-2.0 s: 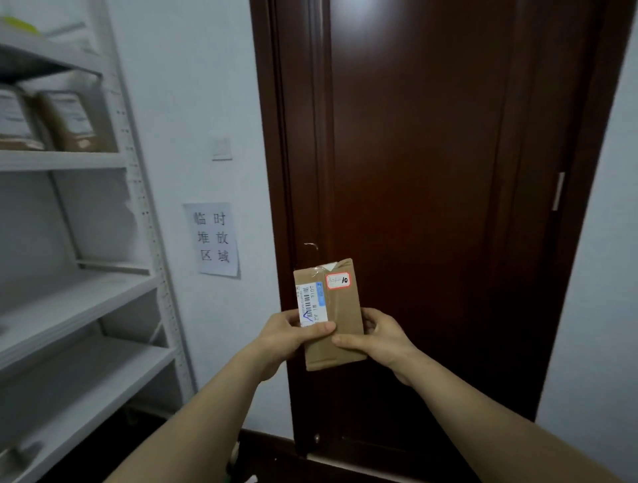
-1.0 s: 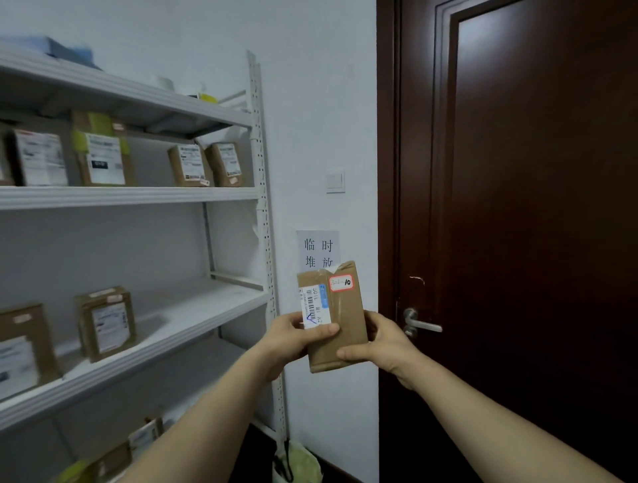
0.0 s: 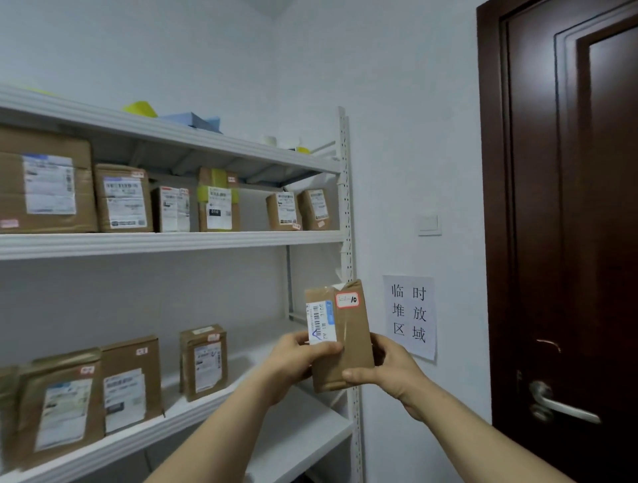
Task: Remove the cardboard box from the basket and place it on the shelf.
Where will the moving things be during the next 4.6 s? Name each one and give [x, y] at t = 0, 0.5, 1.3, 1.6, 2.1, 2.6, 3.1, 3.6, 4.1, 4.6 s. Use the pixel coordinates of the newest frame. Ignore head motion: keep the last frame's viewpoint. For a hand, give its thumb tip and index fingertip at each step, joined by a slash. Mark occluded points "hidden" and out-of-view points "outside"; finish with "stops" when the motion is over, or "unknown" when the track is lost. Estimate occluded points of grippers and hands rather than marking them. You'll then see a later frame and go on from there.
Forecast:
small cardboard box with white label, sticker 3-1-8: [285, 211] [285, 211] [285, 211] [285, 211] [285, 211] [285, 211] [285, 211] [285, 211] [291, 215] [265, 212]
small cardboard box with blue-white label, sticker 10: [340, 336] [342, 325] [351, 321] [337, 332] [320, 346] [304, 296] [320, 253] [343, 214] [337, 207] [303, 211]
left hand: [341, 349]/[337, 342] [341, 327]/[330, 327] [342, 333]/[331, 332] [329, 346]/[315, 345] [314, 359]/[304, 358] [293, 314]/[286, 307] [306, 265]/[307, 256] [295, 211]/[285, 202] [301, 209]/[282, 184] [280, 206]/[258, 184]
right hand: [343, 383]/[352, 341] [336, 364]/[343, 332] [342, 357]/[336, 340] [330, 368]/[325, 349] [315, 383]/[308, 366] [296, 316]/[294, 307] [310, 267]/[312, 262] [337, 218]/[335, 215] [330, 208]/[333, 201] [296, 209]/[302, 200]

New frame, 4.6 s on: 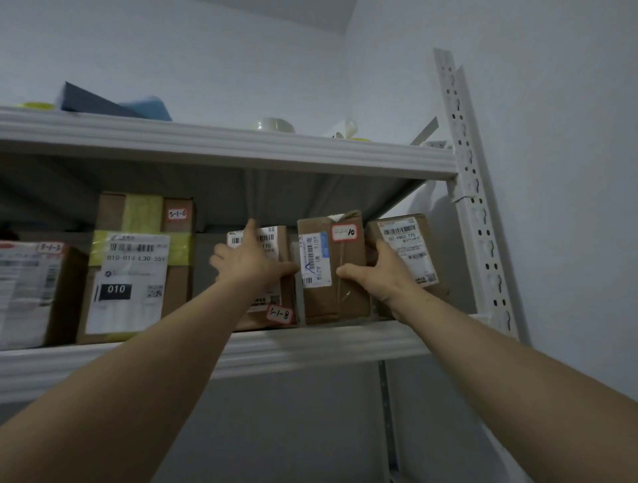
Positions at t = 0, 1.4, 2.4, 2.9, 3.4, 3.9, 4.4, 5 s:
small cardboard box with white label, sticker 3-1-8: [263, 279] [302, 275] hidden hidden hidden hidden hidden hidden
small cardboard box with blue-white label, sticker 10: [334, 269] [366, 274] [349, 272] stops
left hand: [297, 262]/[249, 218] [316, 302]/[256, 277] unknown
right hand: [332, 266]/[358, 243] [359, 305]/[371, 282] unknown

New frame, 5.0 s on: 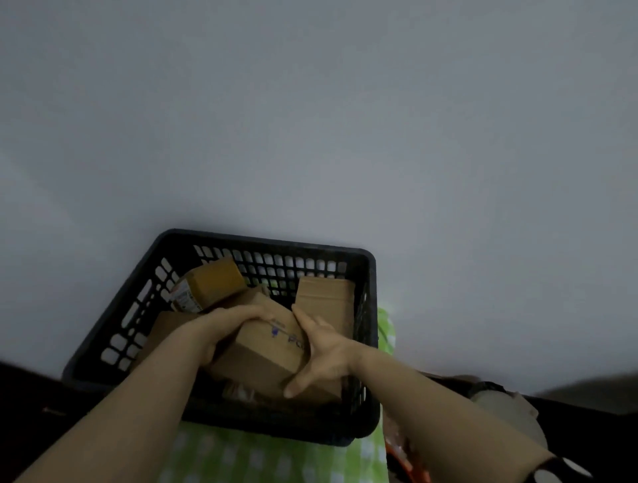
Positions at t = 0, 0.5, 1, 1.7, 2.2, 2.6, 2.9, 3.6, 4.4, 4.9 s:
tall cardboard box with printed tape, sticker 3-1-9: [267, 351] outside hidden hidden hidden hidden hidden hidden hidden hidden
left hand: [282, 317]/[257, 325] outside unknown
right hand: [285, 389]/[293, 305] outside unknown

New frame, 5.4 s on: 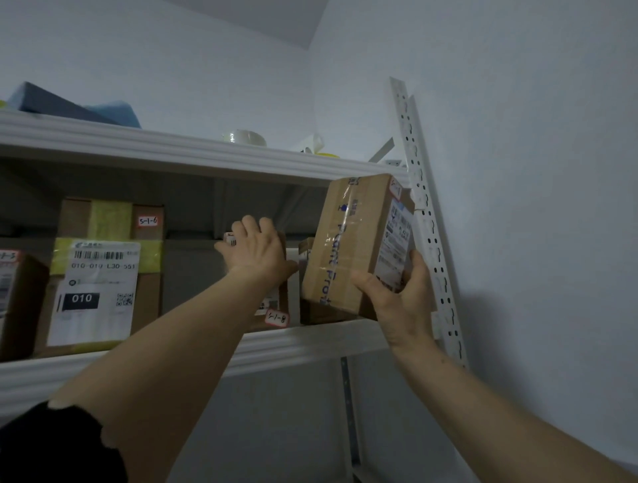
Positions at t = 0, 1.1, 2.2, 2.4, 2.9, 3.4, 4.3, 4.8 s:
small cardboard box with white label, sticker 3-1-8: [265, 291] [202, 293] [222, 293] [224, 289] [181, 301] [181, 301] hidden hidden
tall cardboard box with printed tape, sticker 3-1-9: [359, 247] [267, 269] [277, 274] [278, 273] [267, 274] [267, 274] hidden hidden
left hand: [299, 262]/[264, 226] [227, 264]/[223, 215] [239, 280]/[227, 223] [241, 282]/[232, 222] [265, 357]/[272, 298] unknown
right hand: [350, 272]/[384, 238] [242, 294]/[285, 251] [273, 308]/[279, 278] [277, 311]/[284, 284] [317, 381]/[326, 345] unknown

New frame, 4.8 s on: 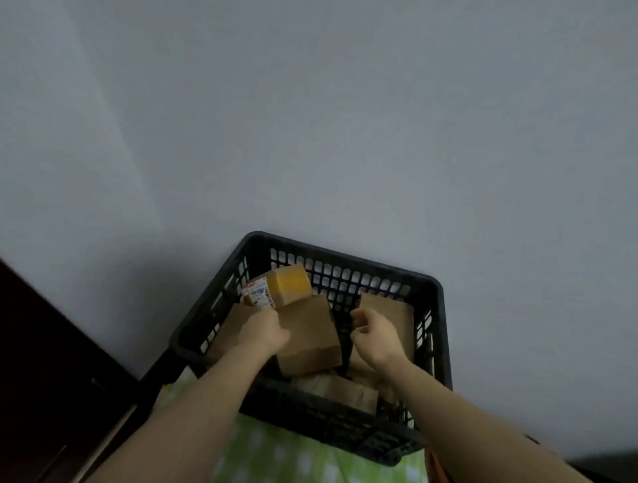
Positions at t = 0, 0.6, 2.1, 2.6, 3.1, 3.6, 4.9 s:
left hand: [284, 330]/[279, 330] [312, 332]/[299, 331] unknown
right hand: [356, 333]/[352, 312] [334, 322]/[343, 325] outside unknown

